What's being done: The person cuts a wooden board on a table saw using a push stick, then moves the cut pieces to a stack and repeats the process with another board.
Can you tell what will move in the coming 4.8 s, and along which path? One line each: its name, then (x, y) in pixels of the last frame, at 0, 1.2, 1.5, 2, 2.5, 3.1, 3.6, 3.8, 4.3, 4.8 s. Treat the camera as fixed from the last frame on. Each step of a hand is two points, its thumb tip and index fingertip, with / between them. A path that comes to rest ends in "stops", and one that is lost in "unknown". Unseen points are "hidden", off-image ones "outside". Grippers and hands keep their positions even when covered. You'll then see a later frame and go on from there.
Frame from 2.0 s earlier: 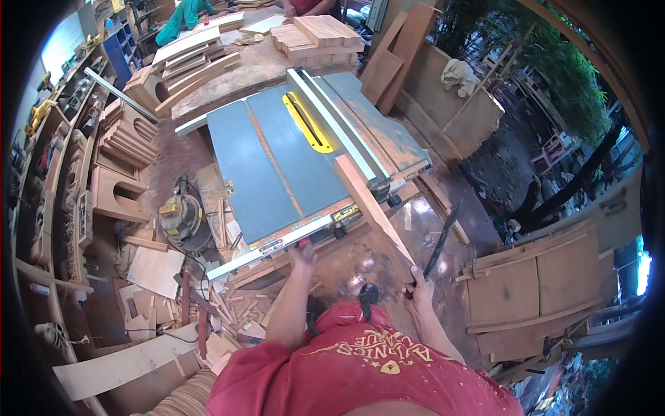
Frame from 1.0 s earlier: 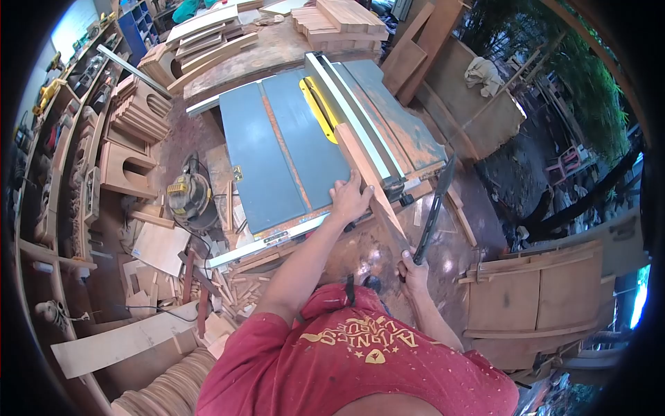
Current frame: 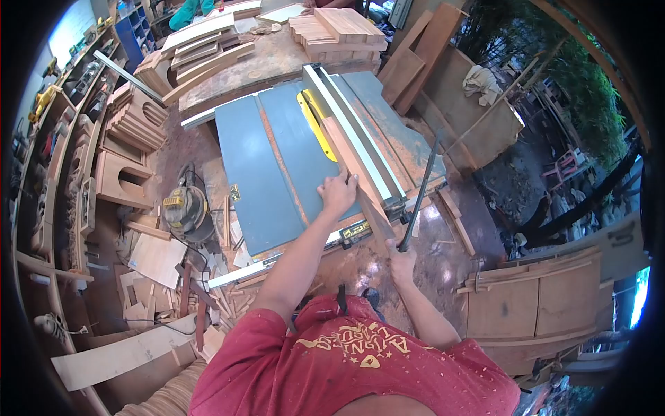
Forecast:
black push stick: (421, 194) (405, 235) (396, 232) (385, 213) (373, 190) (359, 166) (355, 161) (353, 159) (341, 135) (304, 67)
narrow wooden board: (359, 177) (346, 151) (340, 139) (337, 126) (331, 122) (323, 109) (320, 103) (318, 102) (313, 90) (289, 56)
left hand: (356, 178)/(344, 168) (359, 179)/(341, 164) (357, 176)/(340, 163) (350, 169)/(336, 159) (349, 201)/(344, 183) (300, 251)/(315, 244) (279, 257)/(297, 247) (280, 258)/(300, 252) (273, 257)/(297, 248) (231, 354)/(237, 353)
right hand: (387, 240)/(391, 247) (441, 304)/(441, 277) (432, 295)/(430, 266) (427, 267)/(422, 238) (415, 242)/(414, 216) (400, 208)/(396, 182) (396, 199)/(390, 174) (390, 195)/(387, 172) (382, 165)/(372, 141) (326, 70)/(324, 64)

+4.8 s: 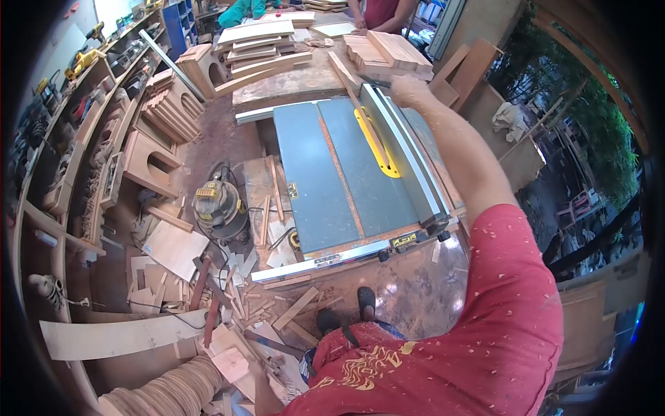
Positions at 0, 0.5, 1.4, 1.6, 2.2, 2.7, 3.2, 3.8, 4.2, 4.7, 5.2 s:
black push stick: (379, 85) (325, 69) (453, 91) (477, 123) (498, 167) (500, 120) (463, 64) (429, 48) (436, 62) (441, 111) (459, 108)
thin wooden offcut strip: (355, 104) (296, 140) hidden hidden hidden hidden hidden hidden hidden hidden hidden
bunch of wooden boards: (397, 50) (397, 50) (397, 50) (397, 50) (397, 50) (397, 50) (397, 50) (397, 54) (409, 71) (421, 123) (432, 129)
left hand: (247, 354)/(252, 354) (272, 371)/(280, 377) (311, 360)/(301, 366) (337, 340)/(320, 347) (479, 243)/(470, 251) (495, 159)/(489, 149) (445, 78)/(429, 73) (403, 56)/(385, 60) (420, 73)/(402, 79) (446, 137)/(435, 147) (452, 151)/(438, 163)
right hand: (400, 92)/(396, 86) (378, 64)/(362, 64) (455, 120)/(456, 123) (477, 157)/(477, 159) (500, 198)/(500, 199) (495, 150)/(494, 150) (456, 82)/(455, 79) (430, 61)/(426, 62) (442, 83)/(438, 81) (465, 141)/(461, 139) (473, 134)/(468, 134)

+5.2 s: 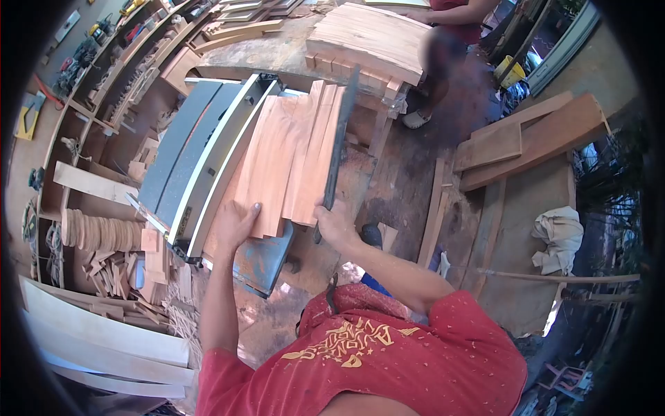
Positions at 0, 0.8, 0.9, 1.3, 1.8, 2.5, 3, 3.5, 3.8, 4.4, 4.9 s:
black push stick: (339, 151) (284, 180) (273, 178) (415, 175) (437, 188) (435, 201) (445, 164) (356, 143) (335, 157) (368, 165) (354, 186)
bunch of wooden boards: (286, 161) (264, 184) (264, 184) (266, 192) stops
narrow wooden board: hidden hidden hidden hidden (375, 178) (394, 197) (413, 220) (255, 201) (228, 192) (214, 182) (215, 180)
left hand: (258, 206)/(236, 208) (241, 259)/(211, 237) (237, 259)/(209, 238) (348, 247)/(338, 228) (383, 191)/(374, 196) (396, 213)/(386, 224) (389, 258)/(373, 250) (237, 274)/(220, 262) (213, 261)/(195, 253) (187, 233)/(190, 235) (187, 231)/(184, 228)
right hand: (318, 209)/(320, 203) (277, 251)/(283, 245) (280, 252)/(284, 242) (381, 214)/(381, 214) (422, 207)/(421, 207) (422, 221)/(420, 223) (449, 211)/(450, 211) (353, 213)/(354, 212) (361, 217)/(362, 211) (398, 217)/(397, 211) (396, 234)/(395, 220)

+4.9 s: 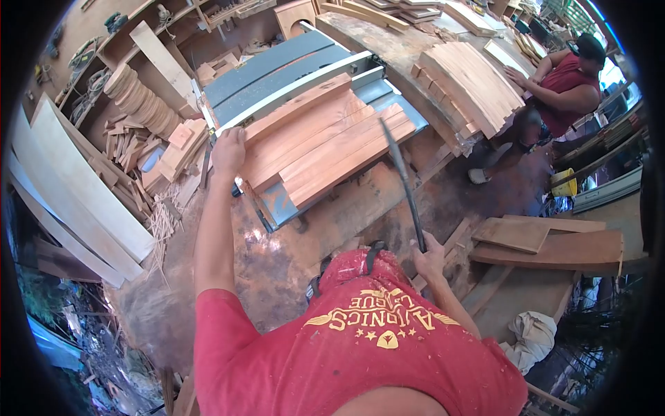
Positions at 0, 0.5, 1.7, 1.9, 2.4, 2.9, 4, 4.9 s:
black push stick: (403, 182) (386, 187) (386, 188) (393, 175) (260, 231) (271, 307) (292, 223) (305, 240)
narrow wooden board: hidden hidden hidden hidden (454, 99) (468, 89) (329, 137) (305, 109)
left hand: (243, 131)/(241, 129) (277, 146)/(254, 116) (280, 159)/(255, 115) (278, 156)/(253, 114) (257, 213)/(255, 201) (265, 289)/(259, 287) (311, 231)/(306, 236) (329, 244)/(319, 242)
right hand: (415, 240)/(419, 229) (410, 241)/(419, 222) (407, 239)/(416, 218) (406, 239)/(420, 219) (341, 259)/(332, 235) (480, 120)/(483, 109) (391, 132)/(369, 122) (486, 106)/(506, 87)

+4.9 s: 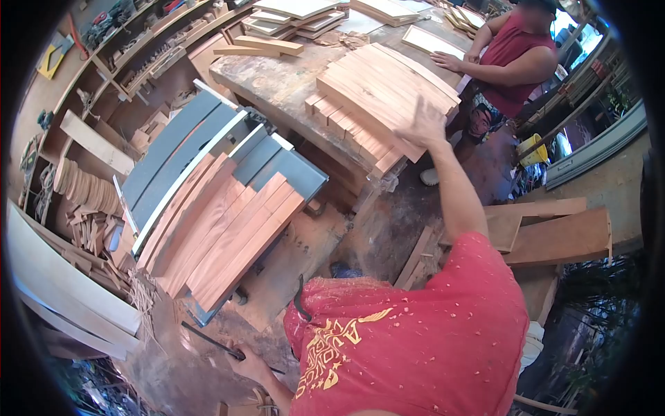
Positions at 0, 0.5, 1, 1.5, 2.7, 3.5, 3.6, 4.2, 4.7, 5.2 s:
black push stick: (218, 343) (223, 324) (227, 318) (352, 159) (318, 179) (170, 240) (163, 240) (179, 390) (169, 400) (156, 313)
bunch of wooden boards: (374, 104) (374, 104) (377, 109) (366, 112) (358, 162) (218, 243) (211, 246) (209, 242) (203, 247) (203, 247)
narrow wooden board: hidden hidden hidden hidden (388, 156) (225, 267) (215, 268) (226, 261) stops
left hand: (239, 343)/(233, 341) (249, 328)/(240, 326) (252, 316)/(245, 315) (362, 155)/(360, 155) (345, 199)/(318, 184) (170, 265)/(170, 260) (160, 265)/(161, 262) (164, 382)/(172, 377) (158, 399)/(163, 389) (125, 379)/(120, 362)
right hand: (396, 132)/(422, 96) (405, 154)/(435, 118) (414, 147)/(439, 116) (397, 137)/(409, 127) (387, 212)/(366, 205) (213, 286)/(231, 298) (204, 279)/(230, 299) (211, 274)/(242, 275) (226, 311)/(239, 305) (172, 351)/(177, 346)

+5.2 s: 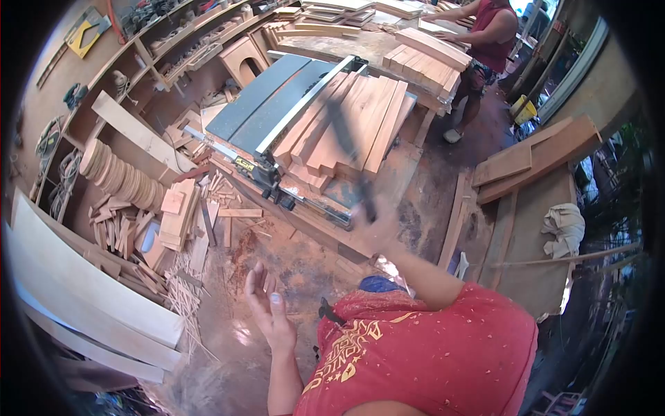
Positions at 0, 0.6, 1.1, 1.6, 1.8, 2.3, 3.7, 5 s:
black push stick: (350, 151) (398, 147) (295, 137) (229, 223) (231, 241) (227, 241) (216, 208) (200, 179)
narrow wooden board: (387, 125) (390, 125) (282, 113) (231, 180) (236, 189) (236, 181) (285, 154) (256, 121)
left hand: (271, 292)/(255, 269) (196, 216)/(200, 212) (212, 123)/(226, 119) (218, 182)/(235, 179) (231, 164)/(242, 176) (233, 165)/(243, 171) (269, 142)/(281, 127) (280, 126)/(289, 118)
right hand: (356, 210)/(364, 200) (397, 153)/(388, 157) (247, 181)/(268, 177) (200, 228)/(208, 235) (210, 237)/(216, 244) (208, 228)/(217, 241) (172, 241)/(192, 236) (162, 225)/(176, 208)

